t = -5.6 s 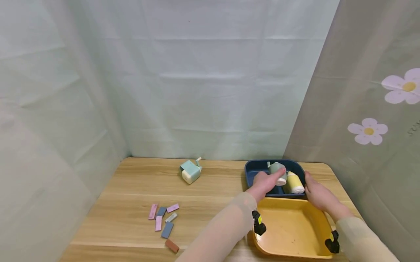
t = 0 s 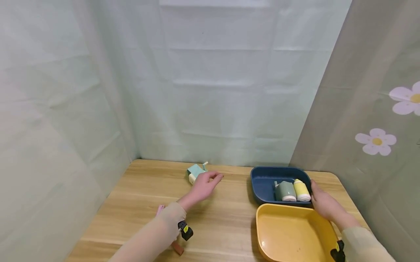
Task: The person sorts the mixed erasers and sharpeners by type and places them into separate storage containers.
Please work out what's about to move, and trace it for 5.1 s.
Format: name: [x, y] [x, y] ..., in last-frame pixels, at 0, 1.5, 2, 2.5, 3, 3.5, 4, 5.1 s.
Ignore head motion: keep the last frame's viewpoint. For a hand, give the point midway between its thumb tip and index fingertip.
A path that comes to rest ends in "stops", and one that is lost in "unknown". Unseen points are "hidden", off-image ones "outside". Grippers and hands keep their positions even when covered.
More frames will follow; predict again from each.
left hand: [216, 176] [175, 172] [180, 175] [182, 175] [184, 173] [185, 172] [186, 175] [189, 176]

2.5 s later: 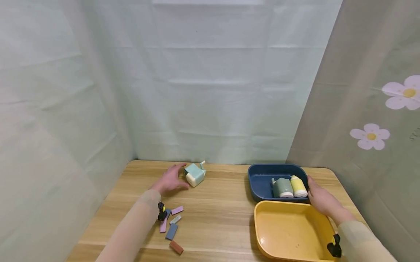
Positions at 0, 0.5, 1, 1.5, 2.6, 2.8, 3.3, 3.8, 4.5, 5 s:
light blue and cream pencil sharpener: [194, 175] [194, 174] [195, 174] [195, 175] [199, 176] [200, 175] [201, 173] [208, 173] [217, 175] [224, 175]
left hand: [180, 175] [182, 173] [183, 172] [184, 174] [187, 175] [189, 174] [190, 172] [197, 172] [207, 172] [215, 172]

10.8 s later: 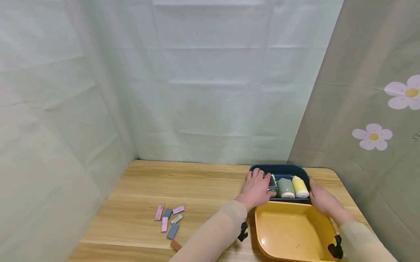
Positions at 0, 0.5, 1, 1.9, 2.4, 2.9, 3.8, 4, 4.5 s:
left hand: [267, 185] [267, 186] [268, 188] [267, 188] [267, 187] [267, 187] [266, 186] [265, 186] [249, 183]

